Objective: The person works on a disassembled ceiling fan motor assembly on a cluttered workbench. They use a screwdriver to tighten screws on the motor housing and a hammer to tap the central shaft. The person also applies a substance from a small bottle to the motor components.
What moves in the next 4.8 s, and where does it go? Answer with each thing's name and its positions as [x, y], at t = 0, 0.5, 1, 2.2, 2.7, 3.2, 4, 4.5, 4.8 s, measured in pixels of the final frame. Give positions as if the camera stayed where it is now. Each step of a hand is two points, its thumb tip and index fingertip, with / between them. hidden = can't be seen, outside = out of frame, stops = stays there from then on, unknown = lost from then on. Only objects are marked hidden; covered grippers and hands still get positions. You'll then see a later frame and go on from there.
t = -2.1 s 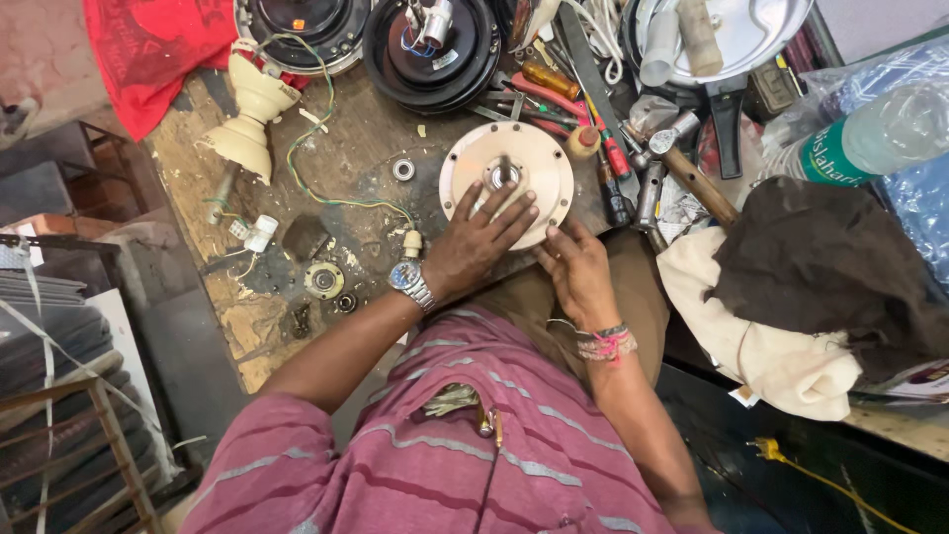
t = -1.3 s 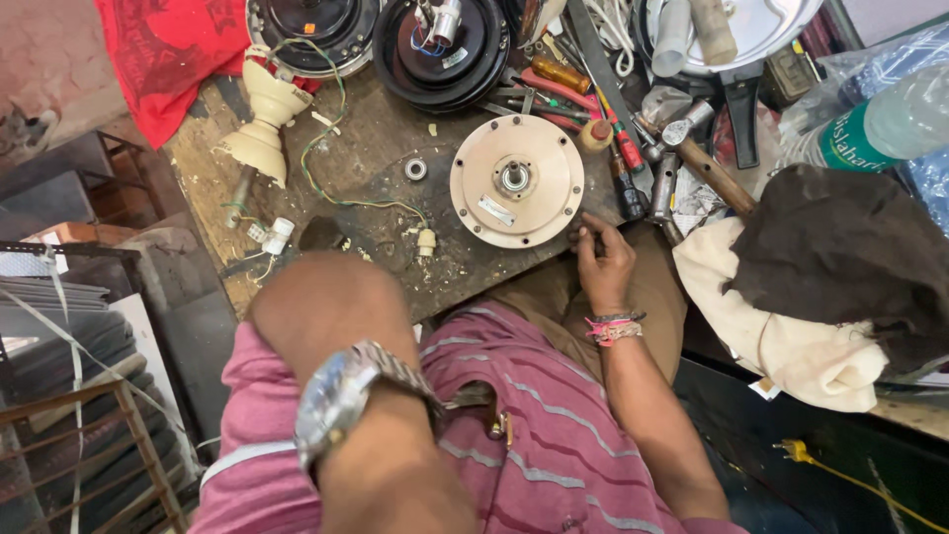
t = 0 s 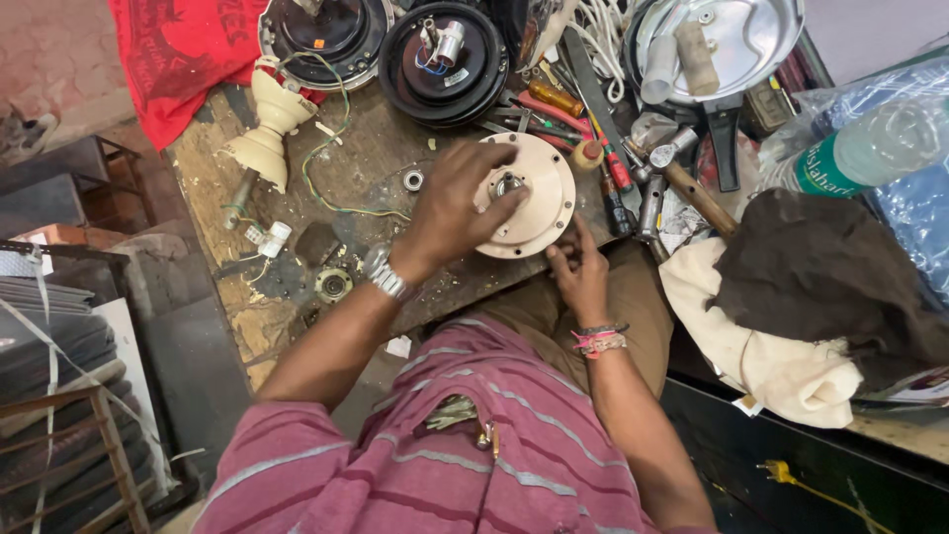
left hand: [522, 191]/[510, 151] [513, 194]/[517, 172] [529, 219]/[499, 168] [522, 186]/[515, 171] [517, 195]/[517, 169] [358, 200]/[354, 194] [302, 312]/[294, 306] [322, 327]/[314, 315] [325, 321]/[317, 305]
right hand: [550, 249]/[576, 214] [549, 250]/[577, 212] [548, 249]/[577, 213] [549, 250]/[577, 212] [551, 251]/[579, 214] [572, 244]/[586, 220] stops

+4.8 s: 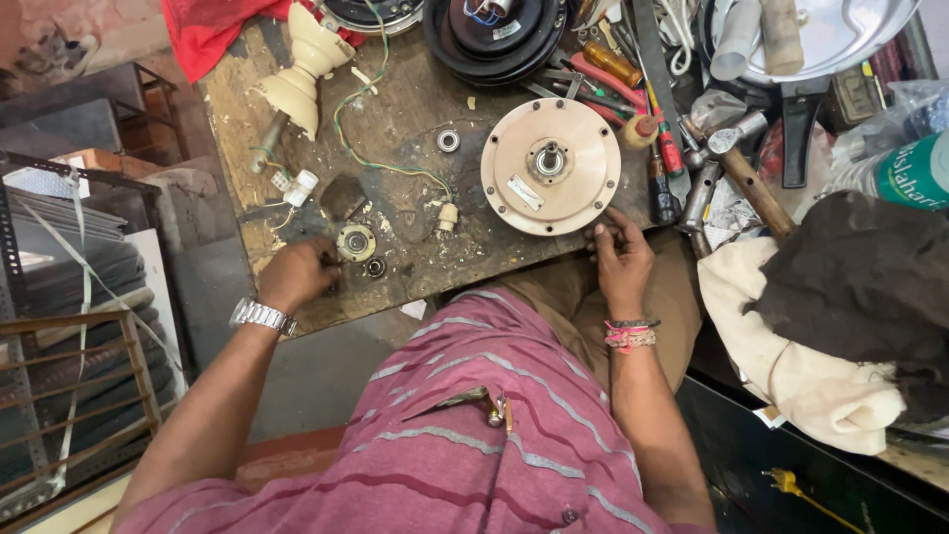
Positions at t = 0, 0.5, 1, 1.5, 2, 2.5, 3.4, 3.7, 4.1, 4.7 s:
cream round fan motor housing: [550, 166] [550, 166] [550, 166] [550, 166] [548, 177] [545, 173] [548, 177] [545, 172] [540, 174] [535, 185]
small dark screw: hidden hidden [578, 189] [578, 187] [642, 204] [640, 207] [629, 209] [633, 208] hidden hidden
left hand: [339, 275]/[331, 257] [362, 231]/[349, 219] [566, 196]/[566, 199] [564, 193]/[571, 193] [508, 201]/[489, 129] [565, 166]/[529, 118] [575, 181]/[535, 96] [580, 186]/[561, 120] [565, 180]/[540, 107] [560, 194]/[524, 120]
right hand: [598, 227]/[606, 209] [625, 227]/[642, 208] [567, 219]/[593, 179] [577, 205]/[591, 190] [644, 210]/[654, 201] [639, 213]/[649, 203] [629, 216]/[637, 206] [631, 212]/[639, 203] [608, 211]/[615, 200] [572, 232]/[584, 203]

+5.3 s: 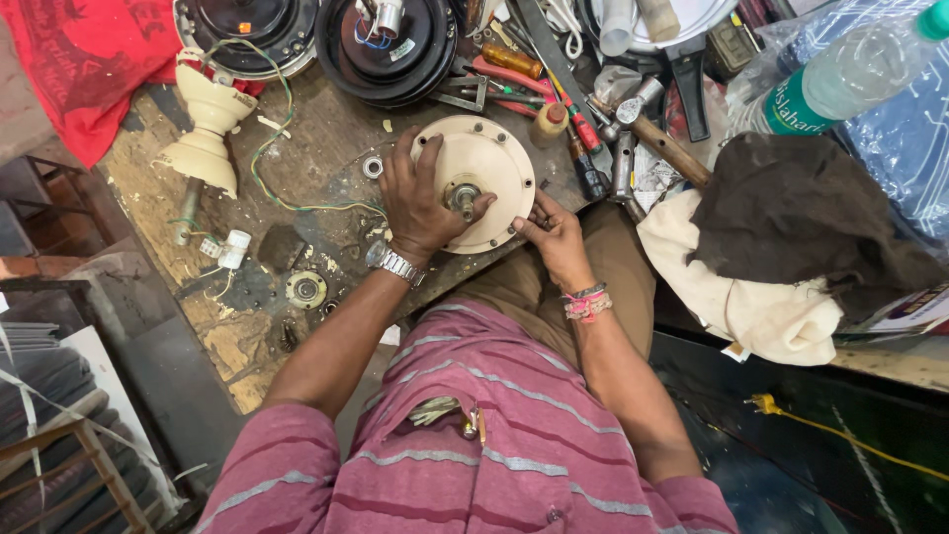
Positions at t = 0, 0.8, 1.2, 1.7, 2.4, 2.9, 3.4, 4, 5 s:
left hand: [491, 197]/[436, 136] [406, 172]/[407, 151] [405, 169]/[406, 153] [405, 176]/[403, 157] [407, 181]/[403, 154] [408, 187]/[403, 152] [409, 194]/[404, 151] [407, 193]/[404, 150] [490, 199]/[444, 129]
right hand: [515, 222]/[519, 185] [517, 205]/[506, 206] [509, 215]/[503, 205] [510, 228]/[508, 202] [524, 215]/[511, 214] [516, 226]/[511, 210] [521, 219]/[512, 216] [523, 218]/[514, 217] [529, 163]/[533, 155]

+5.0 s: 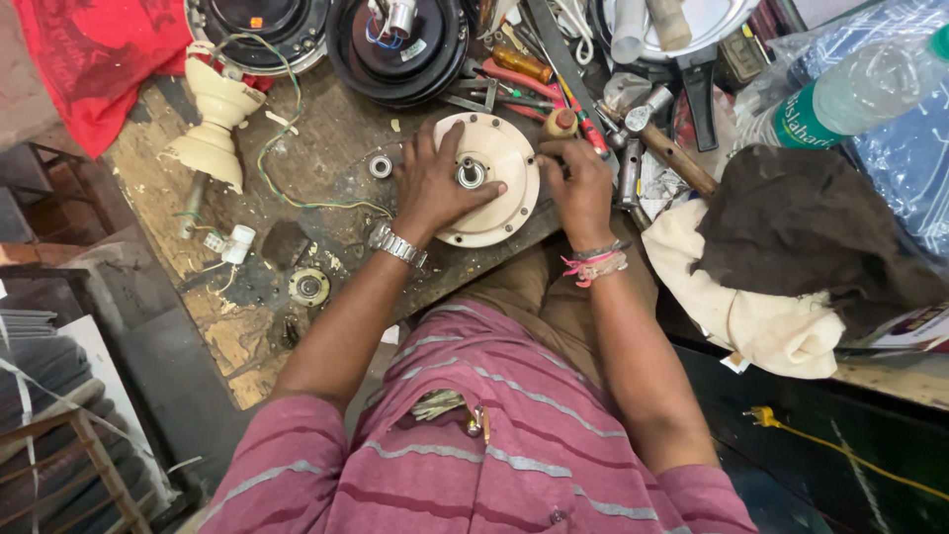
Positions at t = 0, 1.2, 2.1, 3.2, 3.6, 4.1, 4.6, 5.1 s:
left hand: [501, 194]/[457, 122] [502, 192]/[457, 119] [502, 193]/[457, 119] [502, 194]/[458, 120] [430, 184]/[406, 148] [406, 170]/[410, 158] [409, 172]/[412, 157] [409, 177]/[415, 157]
right hand: [542, 159]/[547, 151] [534, 165]/[529, 152] [531, 164]/[533, 152] [530, 163]/[535, 152] [542, 175]/[544, 161] [535, 175]/[533, 160] [526, 185]/[527, 153] [526, 181]/[530, 157]

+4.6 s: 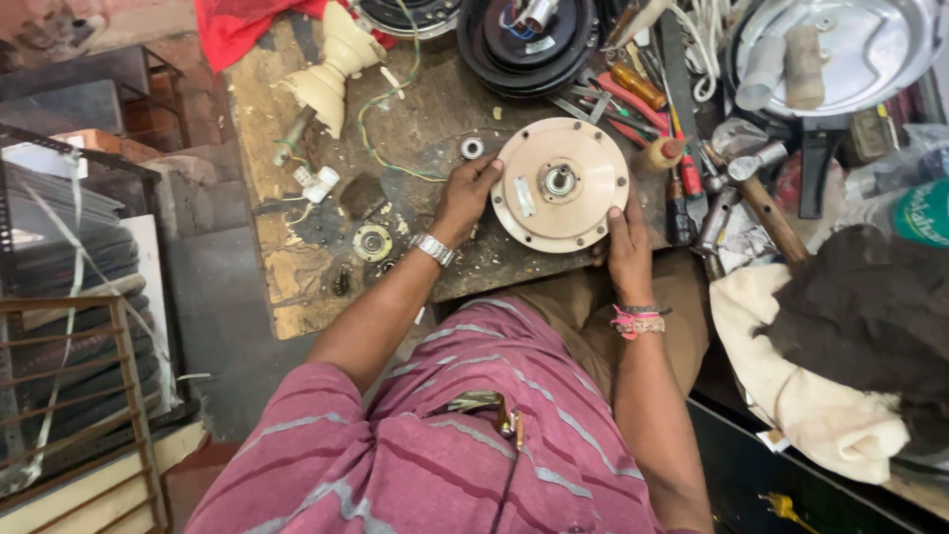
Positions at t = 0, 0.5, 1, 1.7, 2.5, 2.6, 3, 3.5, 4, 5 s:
left hand: [500, 166]/[505, 153] [500, 171]/[509, 154] [502, 168]/[507, 154] [510, 170]/[501, 144] [571, 225]/[555, 142] [570, 225]/[555, 143] [569, 225]/[553, 143] [570, 220]/[555, 138] [571, 223]/[556, 140] [349, 180]/[348, 170]
right hand: [614, 207]/[622, 177] [614, 204]/[622, 182] [611, 212]/[624, 182] [621, 205]/[638, 188] [618, 189]/[623, 179] [617, 190]/[623, 180] [624, 191]/[623, 180] [622, 192]/[626, 175] [624, 187]/[630, 178] [643, 212]/[665, 195]

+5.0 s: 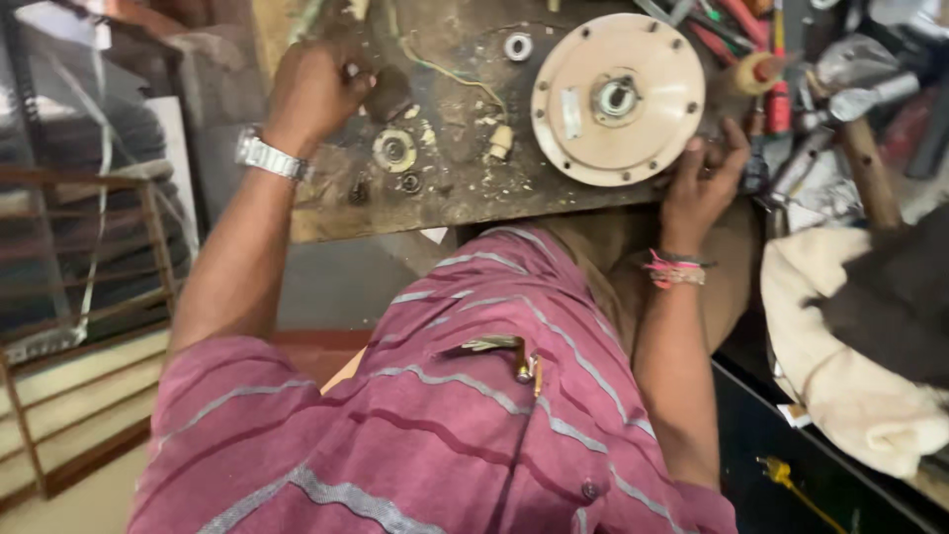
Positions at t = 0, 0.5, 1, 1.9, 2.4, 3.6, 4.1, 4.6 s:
left hand: [366, 83]/[366, 72] [353, 207]/[335, 192] [356, 209]/[350, 198] [550, 58]/[552, 42] [579, 48]/[586, 45] [582, 51]/[589, 40] [582, 56]/[591, 41] [570, 73]/[569, 57]
right hand: [695, 138]/[724, 118] [676, 143]/[690, 128] [677, 144]/[684, 131] [693, 150]/[695, 136] [692, 149]/[697, 136] [688, 149]/[693, 136] [687, 152]/[691, 139] [683, 156]/[698, 140]

